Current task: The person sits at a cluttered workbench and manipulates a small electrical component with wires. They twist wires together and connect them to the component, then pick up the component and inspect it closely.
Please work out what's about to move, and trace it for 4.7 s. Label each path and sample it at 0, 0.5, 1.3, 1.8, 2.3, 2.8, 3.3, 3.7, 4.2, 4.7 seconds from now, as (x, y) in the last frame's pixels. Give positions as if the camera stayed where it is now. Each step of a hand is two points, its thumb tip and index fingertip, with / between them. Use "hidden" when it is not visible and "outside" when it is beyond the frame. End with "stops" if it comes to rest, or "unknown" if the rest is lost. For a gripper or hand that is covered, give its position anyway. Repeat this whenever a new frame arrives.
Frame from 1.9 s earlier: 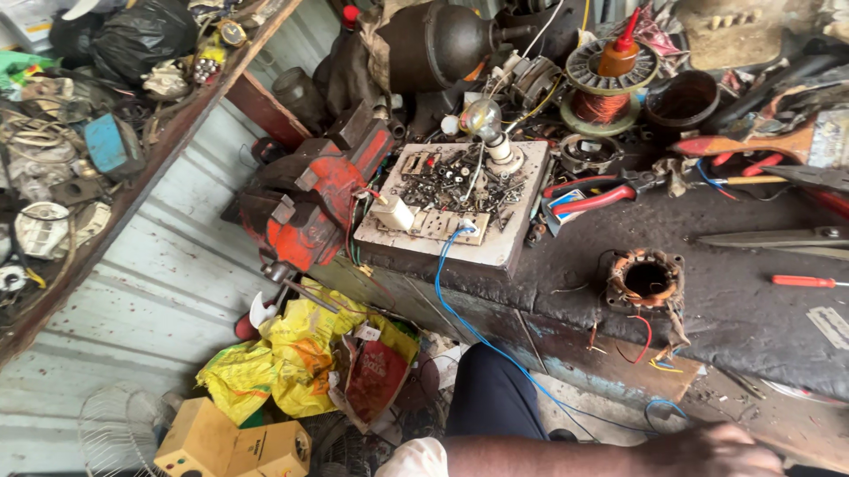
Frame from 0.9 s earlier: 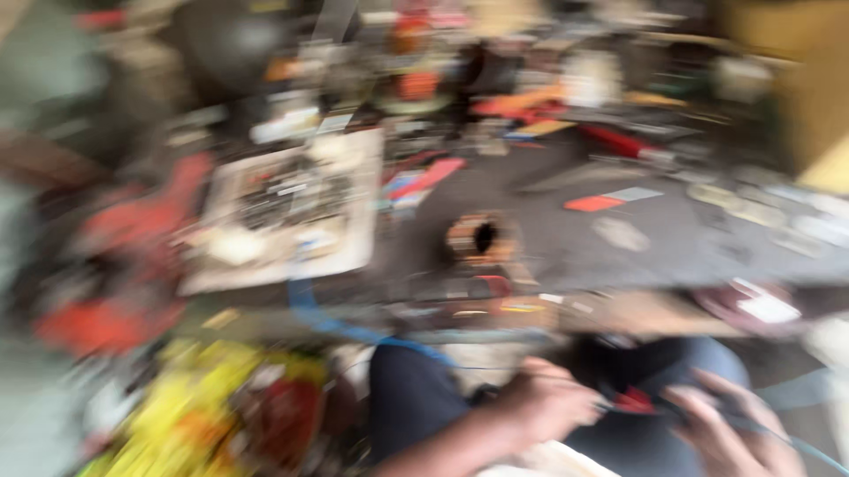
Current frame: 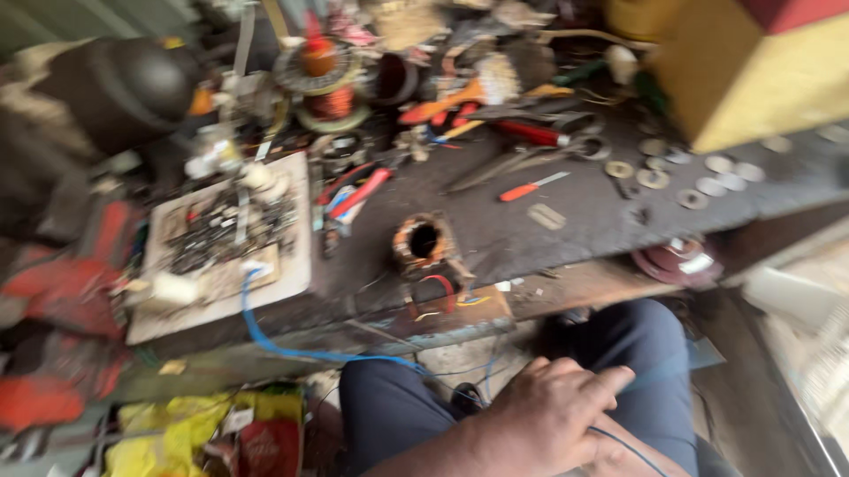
blue test lead wire: (657, 374) (590, 359) (422, 348) (308, 350) (355, 362) (389, 359) (394, 366) (398, 364) (394, 366) (383, 364)
blue test lead wire with red tape: (624, 445) (577, 381) (520, 390) (600, 315) (556, 317) (543, 325) (473, 348) (463, 349) (458, 348) (452, 352)
left hand: (616, 460)/(621, 377) (528, 415)/(518, 404) (416, 388)/(418, 373) (289, 399)/(298, 381) (336, 390)/(350, 384) (369, 391)/(383, 383) (373, 394)/(390, 388) (377, 392)/(395, 388) (383, 391)/(385, 390) (375, 385)/(368, 373)
right hand: (566, 440)/(550, 418) (537, 422)/(525, 395) (550, 386)/(538, 372) (618, 330)/(614, 325) (552, 316)/(554, 313) (552, 340)/(551, 335) (500, 377)/(495, 365) (487, 374)/(483, 365) (479, 374)/(476, 364) (473, 376)/(471, 365)

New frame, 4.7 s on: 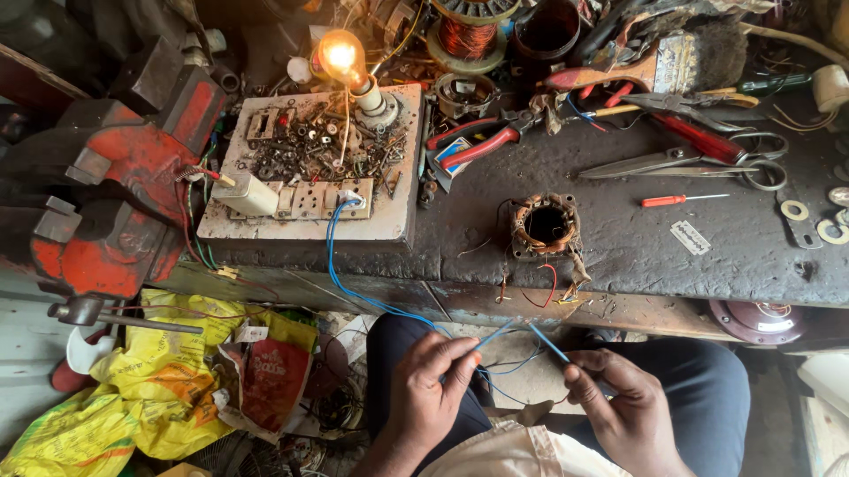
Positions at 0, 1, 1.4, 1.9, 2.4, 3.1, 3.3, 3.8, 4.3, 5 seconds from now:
blue test lead wire: (491, 337) (446, 273) stops
blue test lead wire with red tape: (549, 343) (567, 338) (559, 330) (564, 330) (564, 313) (555, 300) stops
left hand: (476, 355)/(473, 341) (430, 290)/(430, 281) stops
right hand: (570, 376)/(567, 363) (588, 370)/(586, 357) (581, 361)/(583, 350) (581, 361)/(583, 348) (583, 354)/(582, 334) (573, 339)/(571, 322) (573, 339)/(569, 322) stops

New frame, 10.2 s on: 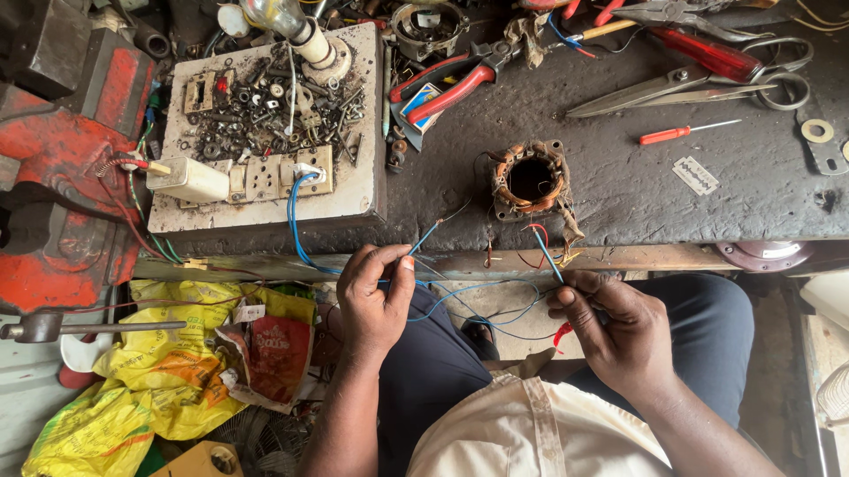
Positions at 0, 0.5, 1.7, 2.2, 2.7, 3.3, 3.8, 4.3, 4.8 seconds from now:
blue test lead wire: (422, 238) (424, 239) (530, 369) (644, 462) (379, 343) (515, 253) stops
blue test lead wire with red tape: (547, 254) (541, 254) (551, 322) (631, 342) (651, 382) (671, 420) stops
left hand: (408, 260)/(408, 249) (408, 260)/(409, 249) (478, 340)/(484, 326) (589, 401)/(595, 394) outside (538, 386)/(534, 356) (479, 258)/(459, 179) (512, 241)/(501, 129) (528, 229)/(500, 142)
right hand: (565, 298)/(562, 280) (559, 296)/(558, 278) (551, 364)/(553, 355) (613, 411)/(608, 382) (639, 434)/(656, 394) (671, 421)/(700, 395) (637, 339)/(678, 293) (538, 265)/(588, 185) (541, 249)/(593, 173)

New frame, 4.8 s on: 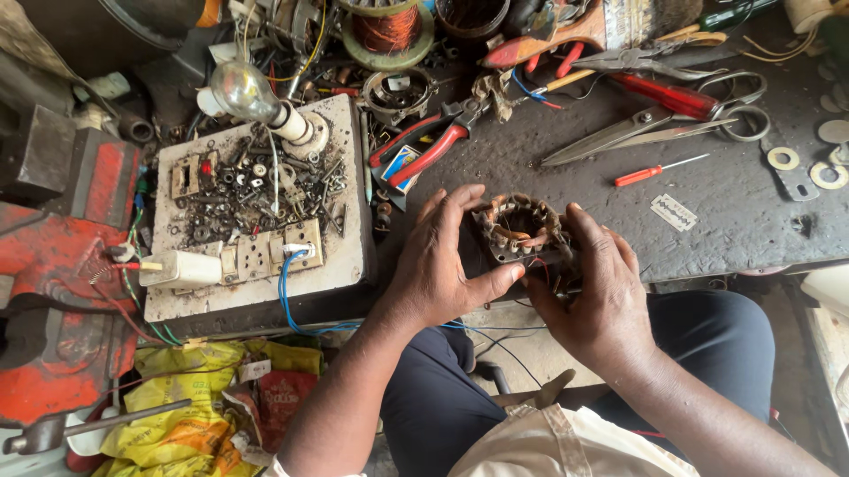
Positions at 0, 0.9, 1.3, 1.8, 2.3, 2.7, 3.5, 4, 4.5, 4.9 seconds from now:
small motor stator with copper windings: (520, 231) (540, 251) (542, 253) (540, 246) (541, 251) (538, 249) (552, 233) (559, 231) stops
left hand: (518, 272)/(477, 188) (506, 235)/(480, 222) (510, 231)/(489, 240) (514, 234)/(482, 227) (514, 257)/(485, 229) (513, 258)/(483, 227) (524, 256)/(494, 217) (524, 250)/(496, 216) (526, 252)/(501, 218) (525, 248)/(503, 218)
right hand: (536, 285)/(576, 208) (566, 279)/(563, 203) (573, 267)/(562, 197) (581, 272)/(613, 190) (565, 329)/(569, 297) (557, 309)/(556, 275) (563, 272)/(565, 258) (554, 279)/(569, 266) (556, 265)/(570, 259) (551, 270)/(567, 260)

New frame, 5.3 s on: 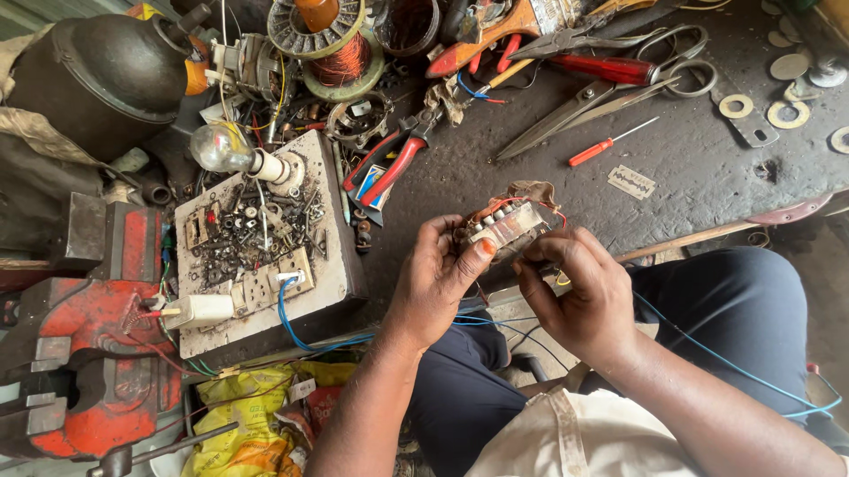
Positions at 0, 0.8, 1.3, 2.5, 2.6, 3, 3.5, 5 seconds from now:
small motor stator with copper windings: (505, 229) (504, 223) (506, 236) (498, 243) (497, 242) (512, 244) (514, 249) (498, 233)
razor blade: (631, 182) (631, 182) (631, 182) (631, 182) (631, 182) (631, 182) (631, 182) (632, 200)
left hand: (480, 247)/(467, 220) (488, 247)/(472, 222) (494, 270)/(466, 216) (482, 261)/(461, 218) (480, 258)/(461, 216) (502, 283)/(467, 219) (516, 283)/(491, 228) (476, 256)/(467, 241)
right hand: (521, 267)/(529, 255) (528, 258)/(530, 236) (534, 253)/(474, 179) (520, 249)/(465, 213) (525, 246)/(472, 208) (561, 293)/(580, 254) (547, 284)/(558, 268) (648, 260)/(647, 200)

